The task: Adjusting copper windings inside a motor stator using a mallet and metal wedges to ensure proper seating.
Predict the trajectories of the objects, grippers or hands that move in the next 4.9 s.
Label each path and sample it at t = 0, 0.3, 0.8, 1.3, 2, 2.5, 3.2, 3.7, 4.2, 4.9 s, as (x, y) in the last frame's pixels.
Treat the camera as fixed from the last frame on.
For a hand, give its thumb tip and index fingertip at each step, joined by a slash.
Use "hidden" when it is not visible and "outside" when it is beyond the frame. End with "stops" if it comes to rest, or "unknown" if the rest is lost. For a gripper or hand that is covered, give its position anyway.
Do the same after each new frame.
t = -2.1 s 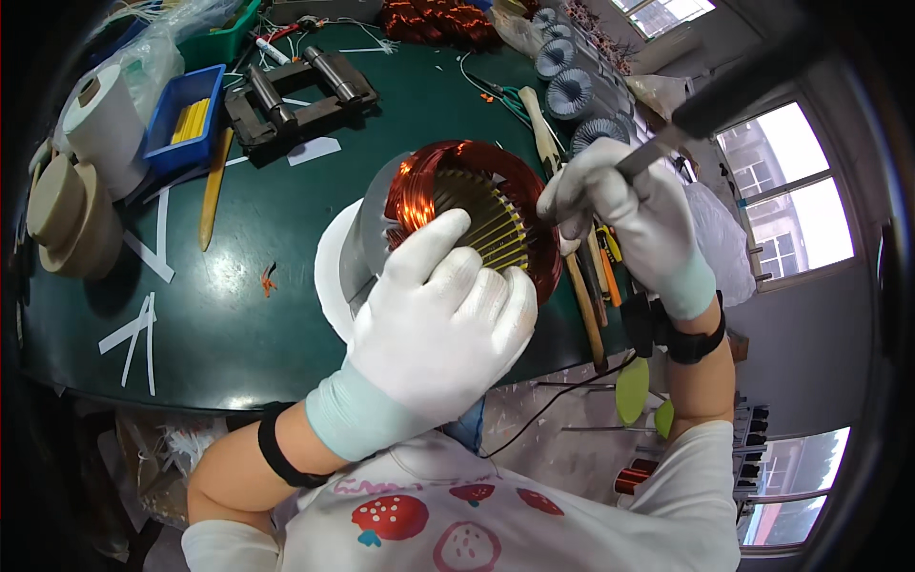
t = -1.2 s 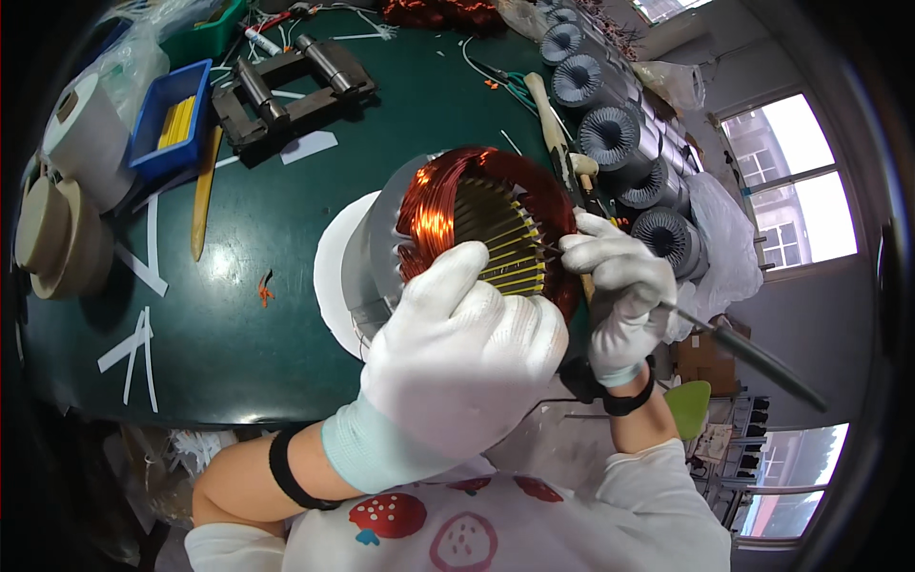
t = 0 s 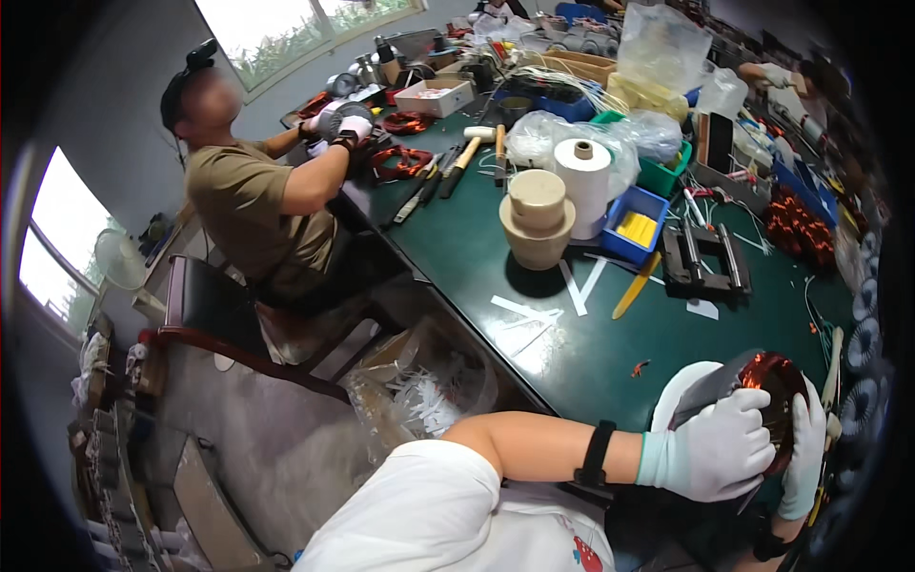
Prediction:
motor stator with copper windings: (752, 396) (753, 386) (753, 391) (750, 394) (743, 416) stops
wide white insulation paper piece: (702, 307) (702, 307) (702, 307) (702, 307) (702, 307) (702, 307) hidden hidden (689, 314) (718, 332)
left hand: (750, 477)/(755, 455) (754, 468)/(757, 449) (752, 472)/(753, 455) (751, 471)/(755, 450) (644, 328)/(679, 301) (549, 247)/(558, 198) (695, 337)/(701, 323) (686, 329)/(692, 321) (677, 319)/(686, 306) (712, 315)/(710, 308)
right hand: (805, 399)/(796, 377) (809, 389)/(801, 364) (806, 466)/(814, 427) (753, 506)/(772, 482) (728, 532)/(746, 510) (729, 532)/(746, 510) (736, 523)/(748, 508) (738, 518)/(747, 503) (749, 529)/(765, 506) (789, 352)/(778, 337)

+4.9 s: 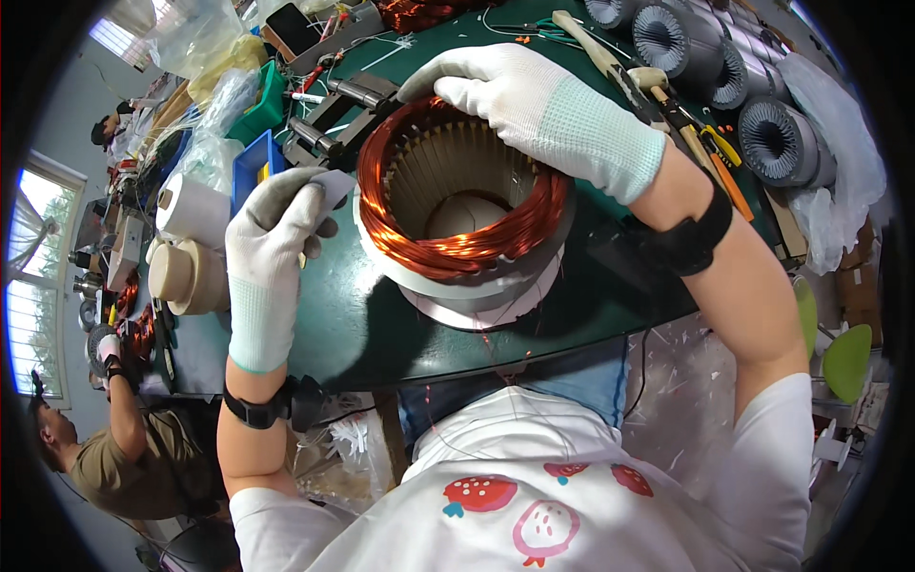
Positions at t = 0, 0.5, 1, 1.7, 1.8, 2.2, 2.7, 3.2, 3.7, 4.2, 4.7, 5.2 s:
wide white insulation paper piece: (333, 187) (358, 133) hidden hidden hidden hidden (397, 97) hidden hidden hidden hidden hidden
left hand: (310, 185)/(322, 174) (336, 130)/(347, 120) (352, 125)/(355, 117) (341, 131)/(349, 114) (353, 123)/(356, 106) (348, 119)/(348, 108) (360, 95)/(355, 95) (371, 90)/(372, 83) (382, 92)/(382, 73) (417, 73)/(407, 59) (408, 88)/(408, 73) (404, 84)/(404, 86)
right hand: (436, 91)/(419, 97) (461, 95)/(430, 89) (463, 92)/(442, 80) (459, 98)/(444, 84) (460, 100)/(445, 87) (455, 93)/(433, 89) (444, 82)/(423, 83) (457, 91)/(432, 84) (469, 95)/(450, 86) (475, 96)/(460, 84) (460, 100)/(452, 90) (443, 87)/(421, 87)

